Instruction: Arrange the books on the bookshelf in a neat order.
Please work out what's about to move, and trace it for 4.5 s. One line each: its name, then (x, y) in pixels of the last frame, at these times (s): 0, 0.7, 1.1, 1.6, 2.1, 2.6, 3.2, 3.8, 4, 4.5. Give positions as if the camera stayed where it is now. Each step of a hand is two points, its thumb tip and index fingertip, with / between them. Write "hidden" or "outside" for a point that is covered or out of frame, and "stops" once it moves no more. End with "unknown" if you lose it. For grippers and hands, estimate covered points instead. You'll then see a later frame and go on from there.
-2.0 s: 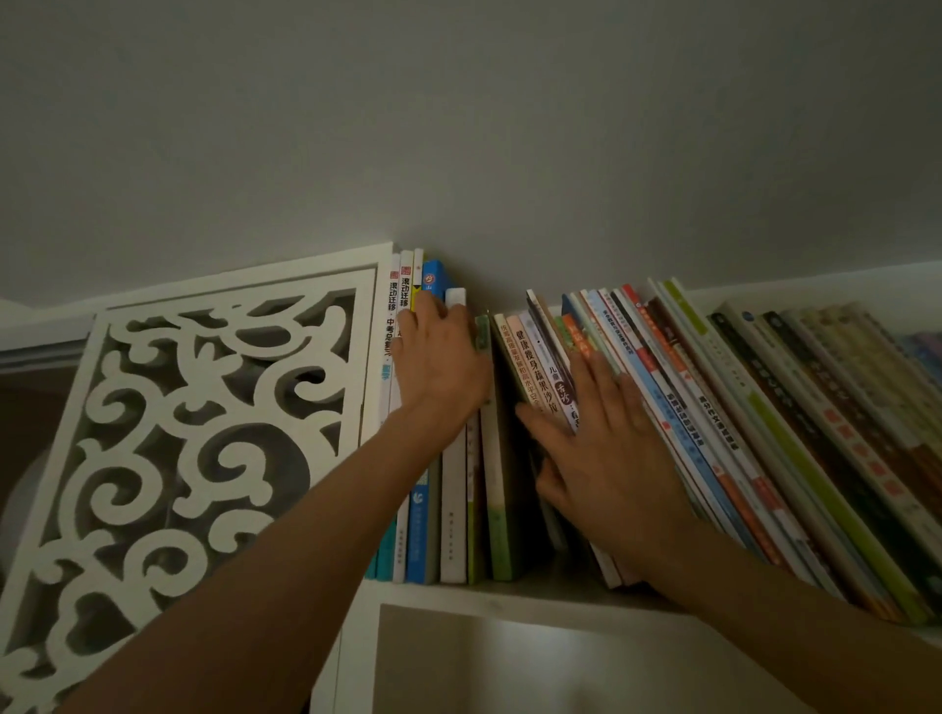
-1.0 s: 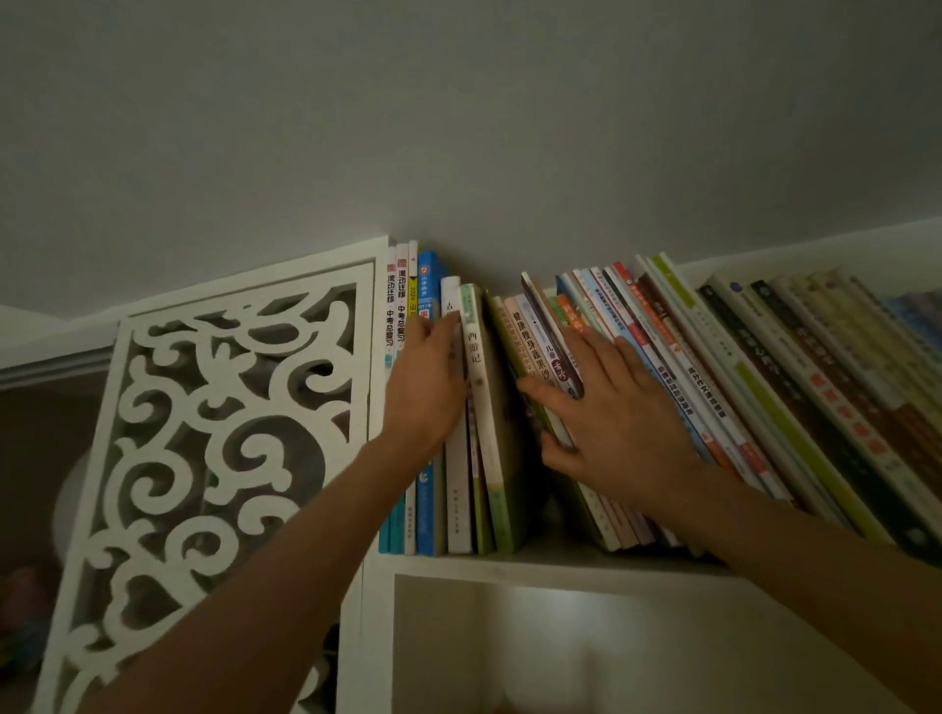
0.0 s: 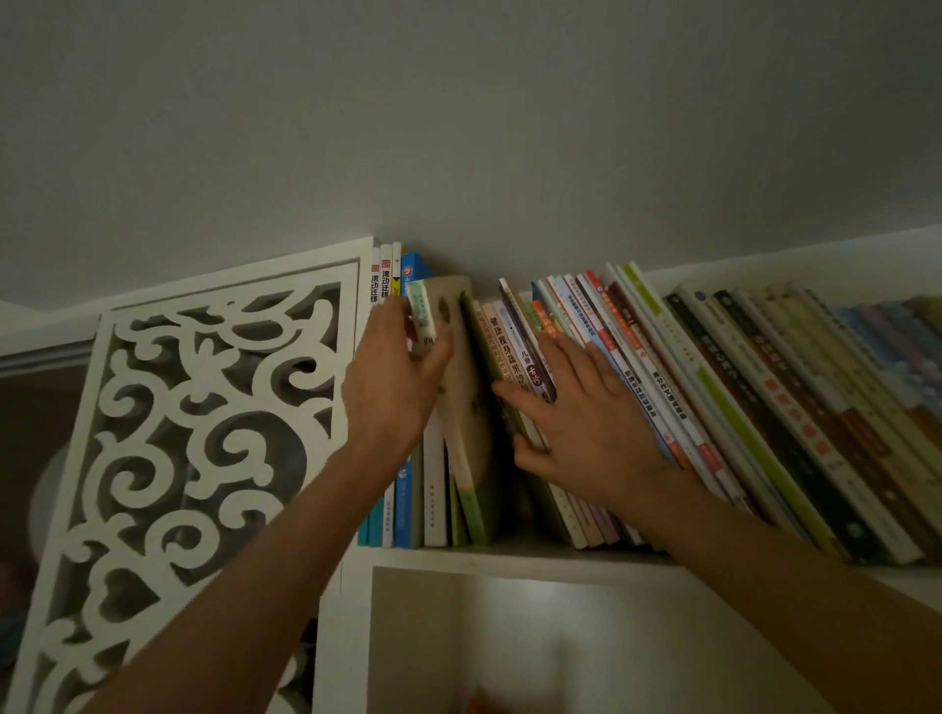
cream and green Journey to the West book: (459, 412) (328, 433) (274, 535) (291, 541) (371, 405) outside outside outside outside outside
thin green illustrated idiom book: (455, 508) (455, 508) (450, 417) (451, 416) (457, 385) outside outside outside outside hidden
left hand: (451, 323)/(426, 303) (300, 375)/(268, 307) (245, 470)/(215, 400) (262, 474)/(231, 399) (487, 357)/(383, 294) outside outside outside outside outside
right hand: (516, 433)/(508, 380) (505, 437)/(490, 375) (452, 416)/(461, 422) (434, 450)/(432, 451) (439, 544)/(440, 435) outside outside outside outside outside

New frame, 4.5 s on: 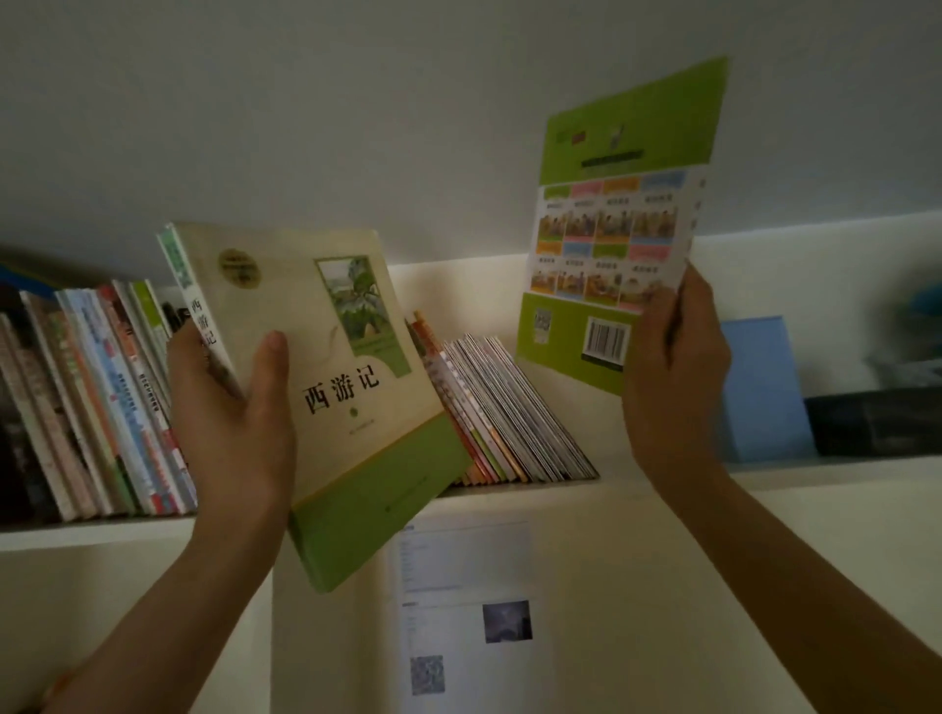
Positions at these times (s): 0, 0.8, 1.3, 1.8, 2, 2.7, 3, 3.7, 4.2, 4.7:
cream and green Journey to the West book: (324, 395) (269, 410) (259, 409) (176, 413) (127, 417) (110, 433) (106, 441) (167, 351) (232, 375) (262, 355)
thin green illustrated idiom book: (618, 236) (634, 223) (509, 381) (482, 401) stops
bunch of pale yellow books: (319, 399) (319, 399) (319, 399) (319, 399) (319, 399) (289, 380) (300, 369) (343, 363) (351, 371) (352, 372)
left hand: (269, 328)/(237, 304) (213, 342)/(186, 326) (201, 338)/(171, 320) (112, 338)/(79, 307) (61, 339)/(18, 307) (26, 355)/outside (17, 363)/outside (76, 273)/(44, 262) (186, 314)/(147, 284) (237, 295)/(183, 212)
right hand: (655, 294)/(645, 266) (696, 262)/(689, 243) (485, 438)/(532, 392) (325, 415)/(384, 322) (302, 410)/(367, 329) (269, 396)/(309, 337) (295, 396)/(310, 338) (334, 388)/(320, 326) (338, 373)/(330, 341) (337, 370)/(329, 332)

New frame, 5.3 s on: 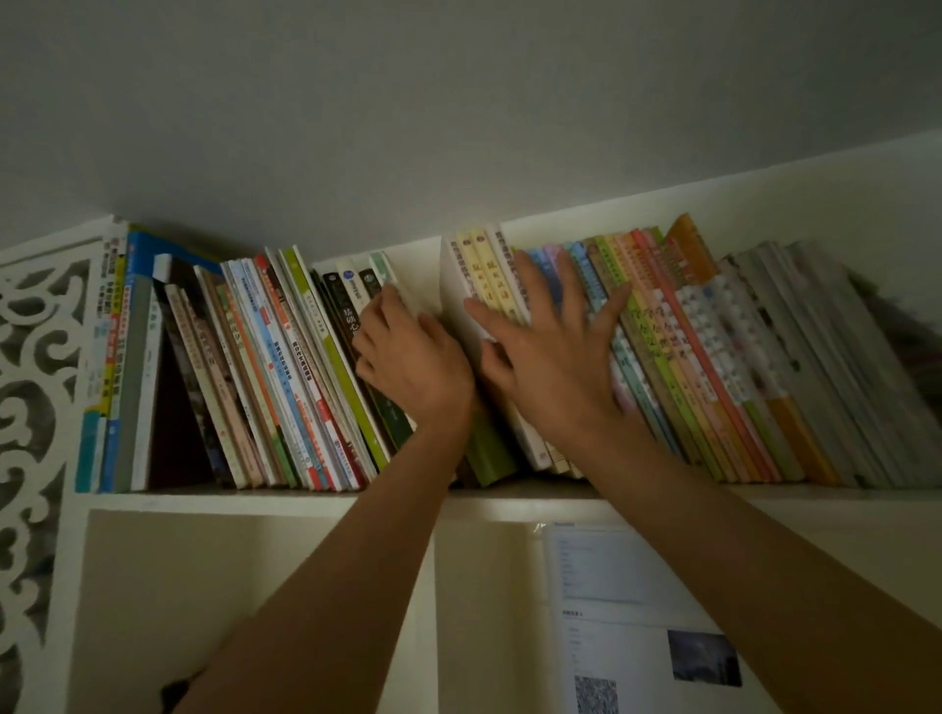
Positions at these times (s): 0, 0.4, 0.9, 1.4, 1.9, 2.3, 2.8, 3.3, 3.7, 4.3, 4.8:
cream and green Journey to the West book: (449, 375) (438, 374) (419, 361) stops
thin green illustrated idiom book: (901, 324) (901, 324) (927, 324) outside (577, 205) (546, 298) (700, 274) (711, 363) (697, 362) (664, 366) (664, 366)
stack of thin white magazines: (839, 365) (839, 365) (839, 365) (839, 365) (839, 365) (853, 359) outside outside (935, 332) (836, 369) (745, 353)
bunch of pale yellow books: (503, 331) (468, 333) (463, 352) stops
left hand: (419, 313)/(383, 280) (449, 384)/(408, 316) (661, 396)/(631, 341) (830, 317)/(766, 287) (603, 263)/(579, 217) (562, 330)/(556, 289) (740, 264)/(728, 235) (770, 299)/(690, 239) (838, 381)/(683, 267) (632, 450)/(495, 331) (591, 452)/(466, 327)
right hand: (484, 337)/(473, 296) (453, 361)/(448, 337) (905, 323)/(864, 262) outside (731, 350)/(767, 230) (751, 368)/(769, 332) (874, 320)/(878, 295) (892, 315)/(900, 290) (874, 304)/(884, 284) (771, 422)/(733, 315) (690, 367)/(710, 295)

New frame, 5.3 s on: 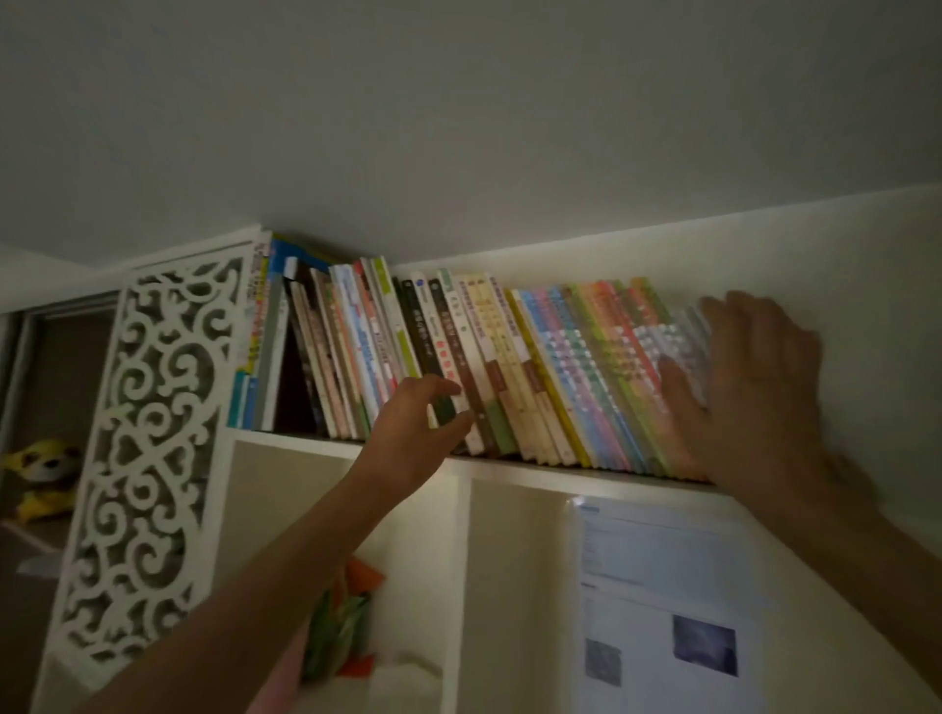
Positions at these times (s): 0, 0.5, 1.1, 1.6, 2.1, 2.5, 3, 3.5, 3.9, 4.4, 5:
bunch of books with a brown bird cover: (318, 358) (318, 358) (312, 357) (286, 355) (311, 338) (300, 335) (308, 347) (279, 342) (303, 358) stops
bunch of tall thin workbooks: (368, 346) (368, 346) (368, 346) (368, 346) (364, 347) (359, 338) (346, 351) (336, 348) (352, 348) (356, 351) (339, 354)
left hand: (471, 410)/(462, 389) (286, 396)/(286, 375) (306, 354)/(305, 320) (280, 367)/(290, 361) (333, 391)/(331, 344) (324, 374)/(320, 329) (321, 386)/(323, 337) (305, 367)/(296, 312) (289, 344)/(283, 328) (296, 328)/(282, 304) (304, 345)/(285, 309)
right hand: (670, 360)/(711, 313) (308, 387)/(325, 384) (322, 386)/(348, 354) (307, 370)/(319, 352) (341, 385)/(392, 323) (326, 346)/(370, 308) (333, 424)/(364, 337) (322, 382)/(356, 331) (315, 361)/(322, 349) (329, 342)/(332, 317) (309, 325)/(333, 301)

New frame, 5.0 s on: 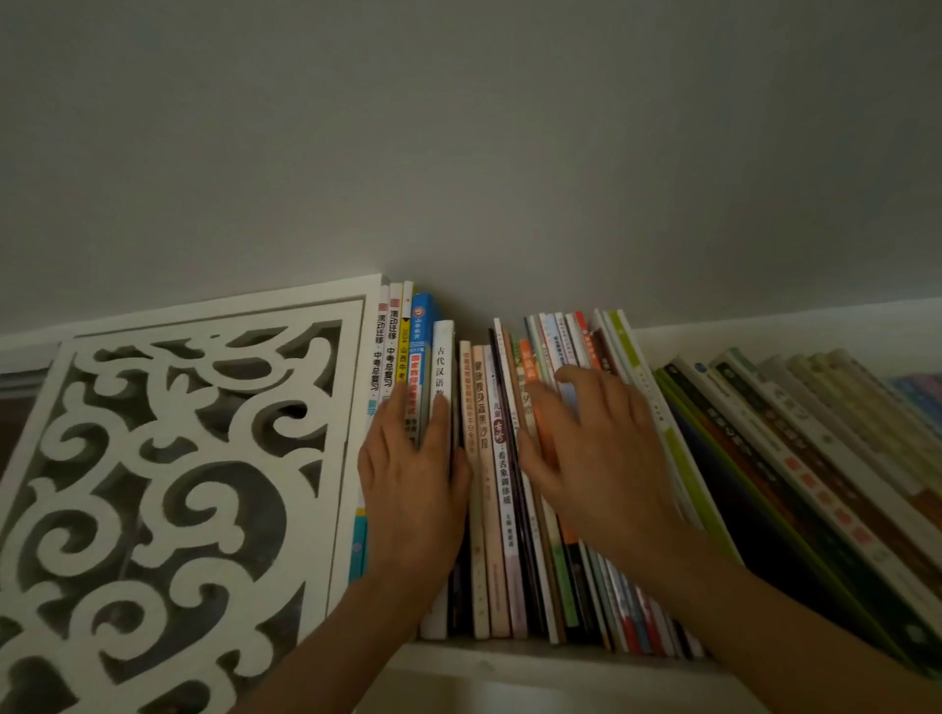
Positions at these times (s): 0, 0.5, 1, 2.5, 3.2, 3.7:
bunch of books with a brown bird cover: (490, 486) (493, 478) (489, 486) (478, 462) (473, 456) (469, 467)
bunch of tall thin workbooks: (596, 478) (625, 483) (619, 487) (622, 467) (638, 470) outside
left hand: (466, 459)/(435, 401) (527, 424)/(522, 389) (472, 390)/(452, 343) (504, 411)/(453, 404) (514, 432)/(457, 397) (528, 448)/(444, 393)
right hand: (529, 427)/(542, 387) (580, 335)/(558, 317) (524, 376)/(569, 307) (587, 487)/(578, 437) (574, 504)/(619, 424) (652, 480)/(686, 413)

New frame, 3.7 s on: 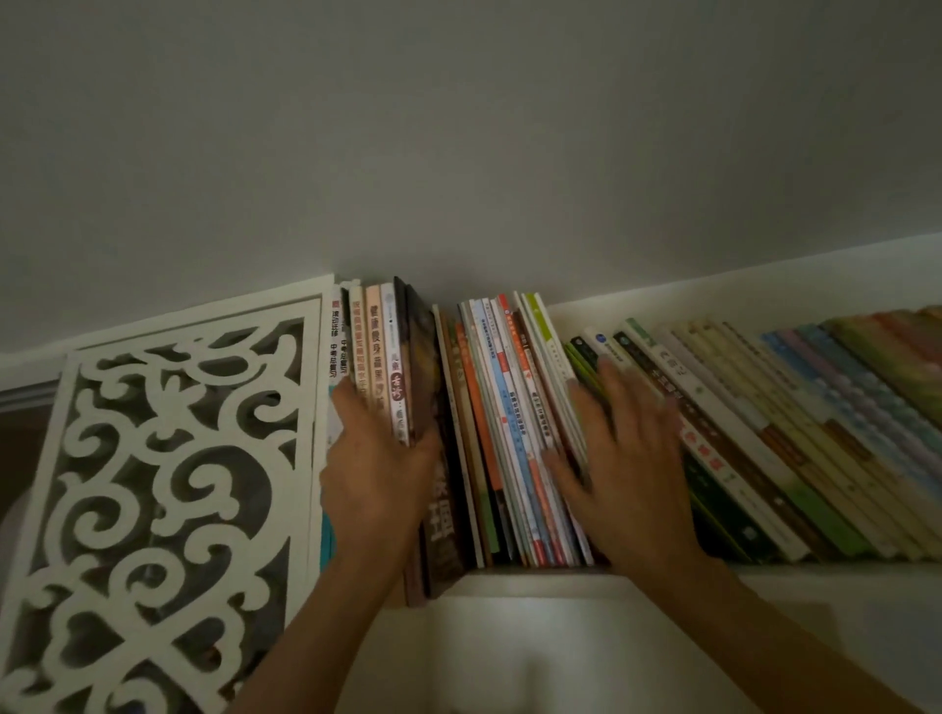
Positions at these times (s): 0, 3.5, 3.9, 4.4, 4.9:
bunch of books with a brown bird cover: (400, 434) (624, 325) (678, 305) (618, 342) (669, 357)
left hand: (442, 415)/(372, 377) (637, 287)/(571, 239) (677, 271)/(611, 235) (625, 311)/(564, 271) (693, 324)/(621, 294)
right hand: (546, 432)/(580, 376) (652, 381)/(675, 311) (643, 379)/(671, 307) (671, 378)/(692, 311) (676, 377)/(701, 310)

